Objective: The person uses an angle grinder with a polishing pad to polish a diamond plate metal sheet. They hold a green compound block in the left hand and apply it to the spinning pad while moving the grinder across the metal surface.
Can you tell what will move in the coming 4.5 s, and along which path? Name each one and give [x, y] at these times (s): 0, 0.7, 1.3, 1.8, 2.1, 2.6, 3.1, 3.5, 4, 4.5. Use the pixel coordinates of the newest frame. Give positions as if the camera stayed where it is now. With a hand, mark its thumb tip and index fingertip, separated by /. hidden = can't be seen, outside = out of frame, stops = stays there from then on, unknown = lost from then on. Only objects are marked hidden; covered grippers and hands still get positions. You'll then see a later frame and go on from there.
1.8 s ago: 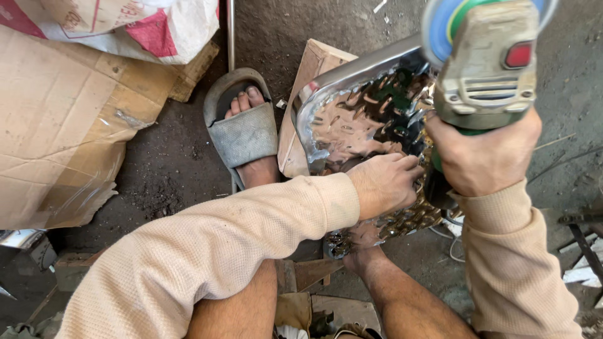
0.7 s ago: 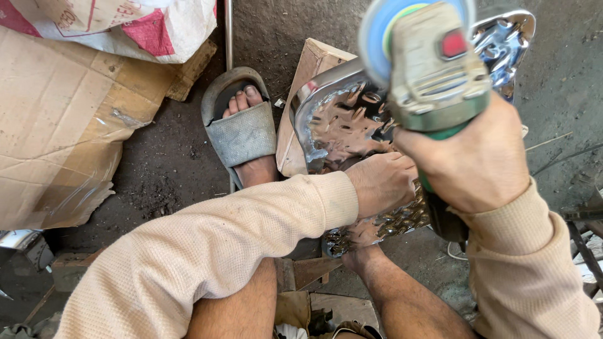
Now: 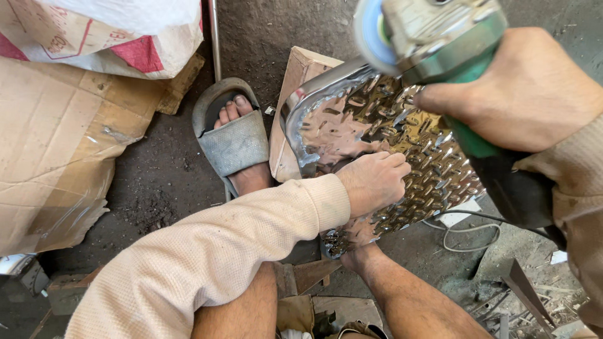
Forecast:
green angle grinder with polishing pad: [462, 75] [455, 95] [483, 84] [489, 81] [512, 90] [465, 88] [508, 132] [539, 170] [561, 172] [567, 173]
green polishing compound block: hidden hidden hidden hidden hidden hidden [394, 189] [324, 236] [323, 214] [303, 211]
shiny diamond plate metal sheet: [396, 146] [396, 146] [396, 146] [396, 146] [396, 146] [396, 146] [396, 146] [396, 146] [393, 145] [378, 146]
left hand: [394, 192]/[390, 192] [394, 192]/[385, 194] [397, 191]/[387, 191] [391, 194]/[385, 189] [392, 189]/[387, 187] [391, 192]/[388, 186] [384, 188]/[392, 186] [328, 250]/[326, 238] [327, 224]/[326, 217] [306, 215]/[302, 220]
right hand: [422, 98]/[434, 89] [411, 111]/[443, 95] [437, 96]/[486, 83] [447, 89]/[472, 67] [484, 88]/[495, 89] [429, 103]/[463, 79] [485, 130]/[488, 123] [514, 166]/[516, 173] [532, 165]/[547, 160] [534, 171]/[534, 175]

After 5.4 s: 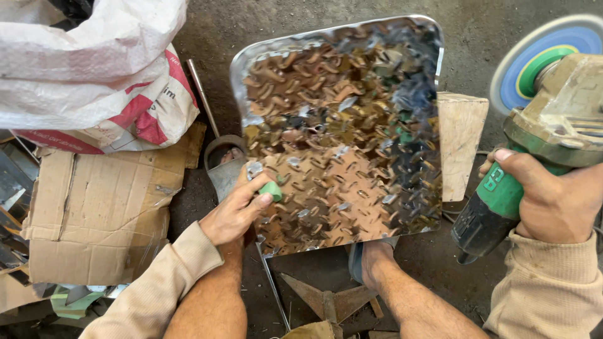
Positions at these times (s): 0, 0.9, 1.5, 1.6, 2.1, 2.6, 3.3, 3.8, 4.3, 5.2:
green angle grinder with polishing pad: [539, 143] [443, 161] [423, 163] [421, 163] [410, 164] [412, 165] [447, 134] [422, 127] [425, 121] [410, 128]
green polishing compound block: [271, 192] [320, 117] [333, 108] [331, 108] [324, 104] [325, 106] [356, 176] [368, 186] stops
shiny diamond plate metal sheet: [343, 139] [370, 146] stops
left hand: [269, 194]/[275, 199] [321, 133]/[312, 101] [328, 117]/[330, 100] [326, 116]/[329, 100] [317, 110]/[317, 94] [321, 110]/[323, 98] [371, 168]/[359, 149] [391, 195]/[386, 159] [389, 194]/[387, 161] [387, 201]/[372, 176]
right hand: [500, 145]/[516, 145] [412, 193]/[415, 152] [390, 192]/[393, 169] [389, 193]/[392, 171] [381, 192]/[382, 171] [382, 191]/[382, 170] [413, 146]/[434, 132] [386, 135]/[404, 113] [389, 130]/[405, 115] [378, 141]/[391, 129]

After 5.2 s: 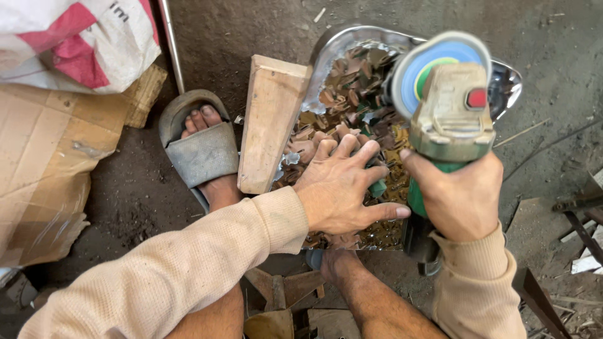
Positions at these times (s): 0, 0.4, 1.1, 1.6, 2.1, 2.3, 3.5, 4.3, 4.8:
green angle grinder with polishing pad: [447, 141] [454, 138] [444, 142] [450, 141] [465, 143] [460, 144] [448, 120] [476, 99] [528, 97]
left hand: [406, 217]/[379, 181] [394, 230]/[375, 182] [389, 232]/[372, 183] [367, 240]/[370, 185] [360, 244]/[369, 186] [359, 246]/[370, 186] [372, 240]/[368, 185] [371, 236]/[368, 187] [374, 233]/[367, 187]
right hand: [407, 148]/[420, 136] [410, 144]/[424, 129] [400, 149]/[417, 129] [406, 148]/[422, 135] [423, 145]/[437, 130] [417, 146]/[428, 133] [399, 126]/[422, 106] [431, 102]/[442, 93] [488, 100]/[499, 91]

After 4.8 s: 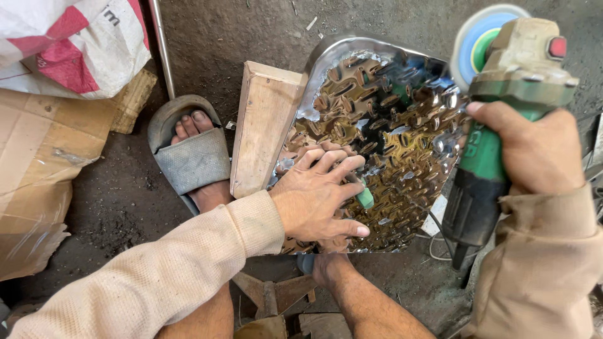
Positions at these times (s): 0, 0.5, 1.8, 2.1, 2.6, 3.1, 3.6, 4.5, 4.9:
green angle grinder with polishing pad: [509, 105] [451, 114] [427, 115] [440, 109] [409, 143] [419, 148] [428, 132] [432, 98] [475, 91]
left hand: [367, 236]/[358, 191] [404, 206]/[386, 150] [396, 191]/[380, 146] [396, 198]/[386, 140] [385, 215]/[361, 174] [387, 229]/[376, 173] [389, 224]/[386, 159] [387, 224]/[385, 147] [388, 219]/[387, 139]
right hand: [473, 108]/[482, 99] [402, 116]/[428, 100] [381, 125]/[407, 106] [393, 118]/[418, 117] [369, 149]/[381, 139] [379, 155]/[388, 141] [389, 137]/[400, 122] [388, 107]/[399, 88] [438, 99]/[443, 99]

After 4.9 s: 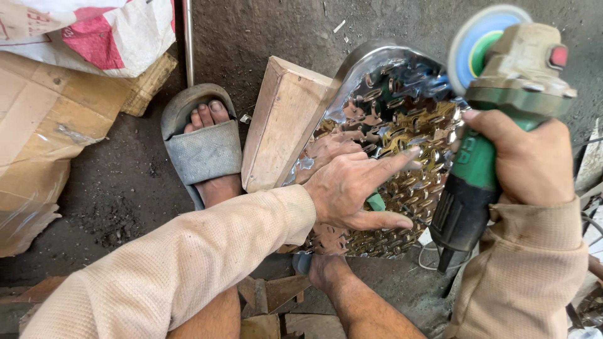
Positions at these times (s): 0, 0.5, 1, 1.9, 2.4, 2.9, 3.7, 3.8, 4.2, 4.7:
green angle grinder with polishing pad: [504, 111] [464, 111] [509, 161] [482, 193] [479, 189] [475, 187] [496, 173] [481, 161] [450, 124] [450, 124]
green polishing compound block: [376, 202] [376, 202] [377, 206] [446, 98] [455, 107] [456, 97] [382, 190] hidden hidden hidden
left hand: [408, 226]/[415, 148] [404, 222]/[407, 146] [372, 207]/[381, 211] [433, 105]/[441, 81] [443, 108]/[448, 90] [444, 101]/[446, 78] [401, 201]/[393, 169] [424, 189]/[403, 156] [413, 188]/[417, 148] [413, 194]/[410, 156]
right hand: [468, 115]/[470, 115] [420, 114]/[429, 102] [481, 166]/[484, 160] [446, 206]/[448, 195] [442, 203]/[443, 192] [436, 201]/[442, 191] [470, 187]/[471, 159] [443, 167]/[454, 157] [408, 134]/[440, 115] [404, 130]/[450, 106]

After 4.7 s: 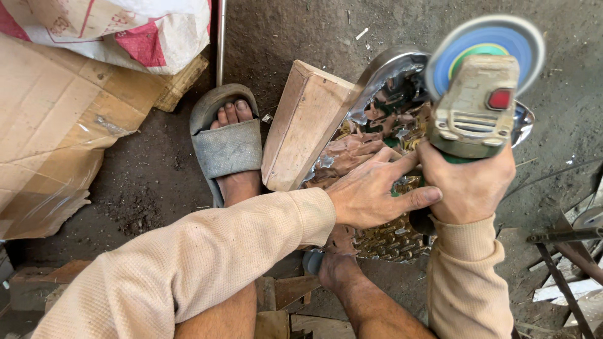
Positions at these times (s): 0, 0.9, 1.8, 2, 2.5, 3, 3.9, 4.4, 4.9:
green angle grinder with polishing pad: [471, 130] [482, 117] [494, 105] [482, 88] [546, 113] [470, 90] [442, 88] [518, 114] [455, 137]
left hand: [434, 194]/[430, 160] [437, 203]/[437, 130] [431, 211]/[436, 133] [434, 210]/[431, 130] [528, 190]/[505, 140] [458, 139]/[456, 125] [437, 139]/[471, 130] [509, 160]/[477, 166] [432, 178]/[429, 158]
right hand: [425, 134]/[472, 113] [439, 120]/[452, 113] [450, 110]/[460, 99] [438, 106]/[450, 94] [513, 113]/[514, 124] [430, 121]/[449, 105] [410, 123]/[412, 90] [472, 131]/[482, 123] [413, 150]/[441, 132]

